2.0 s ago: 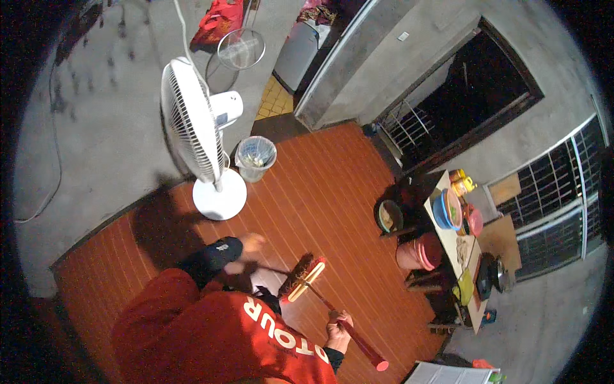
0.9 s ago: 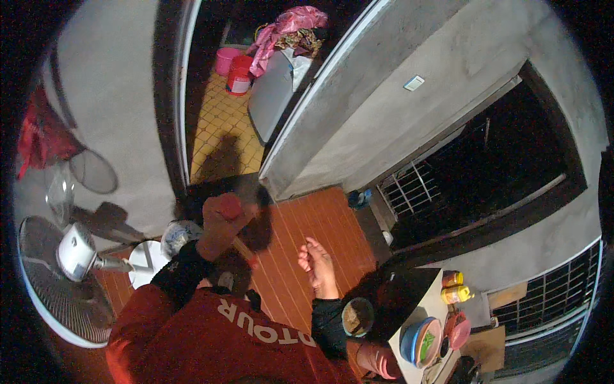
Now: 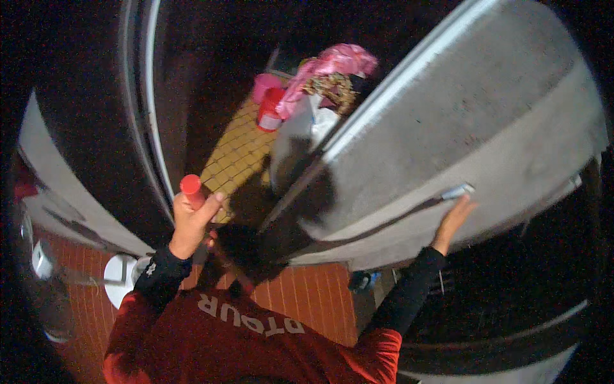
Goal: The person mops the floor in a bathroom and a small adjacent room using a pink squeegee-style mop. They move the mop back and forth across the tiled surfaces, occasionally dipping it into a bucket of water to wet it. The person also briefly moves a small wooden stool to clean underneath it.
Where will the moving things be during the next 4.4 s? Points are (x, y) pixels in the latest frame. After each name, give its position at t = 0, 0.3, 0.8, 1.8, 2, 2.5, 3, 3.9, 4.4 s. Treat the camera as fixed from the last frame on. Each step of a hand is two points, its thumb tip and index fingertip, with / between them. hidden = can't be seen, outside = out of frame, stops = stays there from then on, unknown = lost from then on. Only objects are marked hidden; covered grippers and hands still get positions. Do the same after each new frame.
red long-handled broom: (213, 242) (231, 195) (212, 145) (231, 122) (234, 128) (219, 130) (207, 129) (233, 63) (238, 50)
left hand: (218, 192)/(216, 195) (234, 156)/(228, 166) (225, 116)/(220, 118) (237, 143)/(237, 144) (233, 150)/(232, 152) (212, 143)/(210, 148) (195, 135)/(194, 143) (233, 70)/(230, 74) (235, 50)/(233, 52)
right hand: (464, 196)/(471, 200) (466, 192)/(474, 196) (228, 151)/(216, 161) (227, 146)/(231, 145) (228, 150)/(232, 149) (203, 159)/(205, 161) (189, 149)/(191, 155) (230, 73)/(228, 75) (231, 62)/(230, 63)

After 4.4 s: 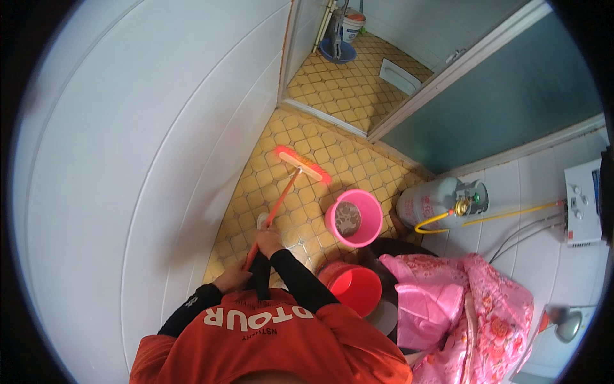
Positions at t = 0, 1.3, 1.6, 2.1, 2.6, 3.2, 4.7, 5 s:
red long-handled broom: (280, 202) (303, 70) (318, 61) (342, 40) (349, 30) outside outside (367, 5)
left hand: (250, 277)/(251, 260) (256, 65)/(249, 70) (300, 57)/(296, 63) (329, 37)/(329, 41) (341, 17)/(340, 20) outside outside outside
right hand: (260, 239)/(261, 236) (267, 95)/(267, 96) (298, 83)/(297, 85) (328, 61)/(329, 60) (343, 45)/(341, 46) (348, 8)/(348, 10) outside/(358, 0) (352, 2)/(352, 2)

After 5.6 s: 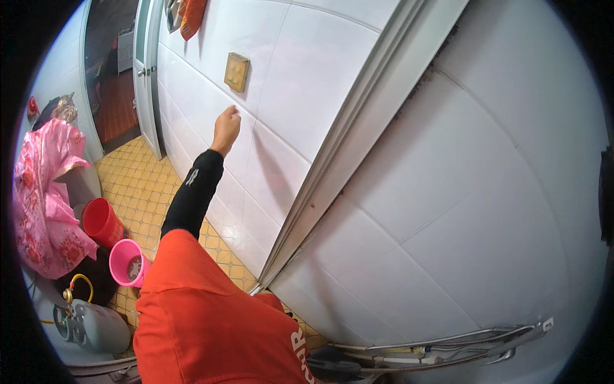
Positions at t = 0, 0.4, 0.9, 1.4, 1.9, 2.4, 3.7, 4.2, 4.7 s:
red long-handled broom: hidden hidden hidden hidden (329, 381) outside outside outside outside
yellowed hinged switch cover: (236, 72) (236, 73) (235, 73) (229, 73) (223, 68) (223, 66) hidden hidden hidden
left hand: (242, 118)/(241, 111) (236, 98)/(228, 81) (231, 90)/(231, 83) (241, 77)/(242, 78) (232, 78)/(228, 72) (248, 136)/(248, 131) outside outside outside
right hand: (348, 308)/(351, 307) (349, 298)/(351, 297) (349, 295)/(350, 294) (350, 309)/(350, 308) (325, 371)/(326, 370) outside outside outside outside

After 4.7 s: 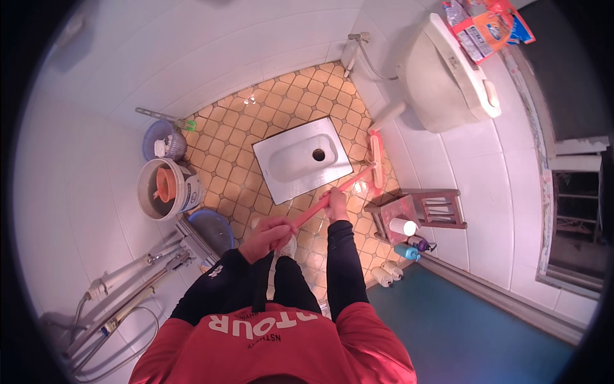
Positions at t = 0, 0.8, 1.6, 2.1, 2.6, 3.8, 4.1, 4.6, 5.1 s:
red long-handled broom: (328, 199) (292, 135) (320, 102) (351, 101) (350, 86) (343, 151) (358, 127) (328, 143) (290, 142)
left hand: (287, 230)/(293, 235) (250, 220)/(248, 209) (334, 171)/(336, 172) (301, 212)/(303, 214) (285, 234)/(287, 235) (265, 231)/(268, 232) (260, 256)/(260, 254) (253, 253)/(256, 251) (258, 271)/(257, 268)
right hand: (330, 188)/(328, 190) (276, 162)/(279, 163) (317, 128)/(320, 129) (384, 126)/(382, 121) (378, 103)/(376, 100) (381, 188)/(379, 180) (370, 167)/(369, 158) (355, 177)/(353, 164) (306, 165)/(306, 152)

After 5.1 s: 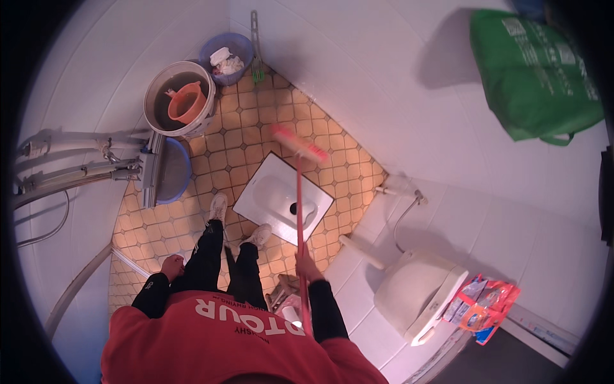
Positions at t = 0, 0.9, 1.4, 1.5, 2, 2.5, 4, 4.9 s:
red long-handled broom: (299, 221) (292, 234) (261, 184) (254, 183) (269, 224) (247, 187) (316, 216) (350, 227)
left hand: (181, 266)/(182, 262) (185, 255)/(187, 255) (180, 254)/(182, 255) (177, 254)/(180, 255) (181, 251)/(184, 252) (168, 259)/(171, 260) (183, 252)/(184, 252) (196, 246)/(196, 244)
right hand: (291, 251)/(300, 239) (308, 283)/(310, 267) (264, 213)/(266, 213) (259, 218)/(261, 224) (298, 277)/(298, 264) (253, 229)/(257, 231) (309, 260)/(314, 252) (331, 255)/(335, 248)

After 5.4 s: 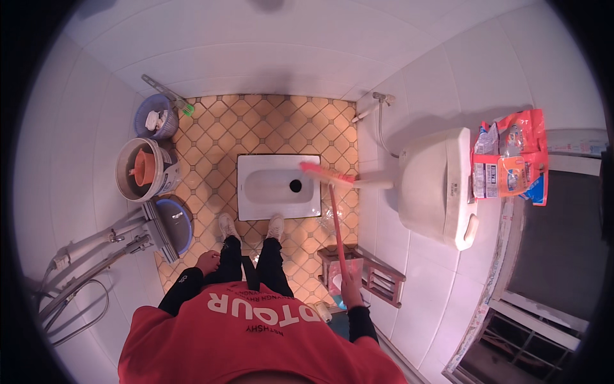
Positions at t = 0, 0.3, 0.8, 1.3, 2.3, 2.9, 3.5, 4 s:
red long-handled broom: (338, 232) (332, 214) (357, 156) (356, 148) (308, 270) (326, 280) (268, 279) (246, 285)
left hand: (219, 257)/(221, 255) (218, 257)/(220, 256) (224, 264)/(225, 263) (240, 254)/(242, 252) (181, 246)/(183, 247) (249, 285)/(254, 275) (203, 331)/(209, 319) (185, 318)/(190, 306)
right hand: (346, 281)/(347, 271) (349, 262)/(349, 253) (365, 192)/(365, 188) (363, 181)/(365, 175) (299, 306)/(304, 298) (314, 293)/(315, 287) (232, 273)/(228, 274) (221, 271)/(219, 272)

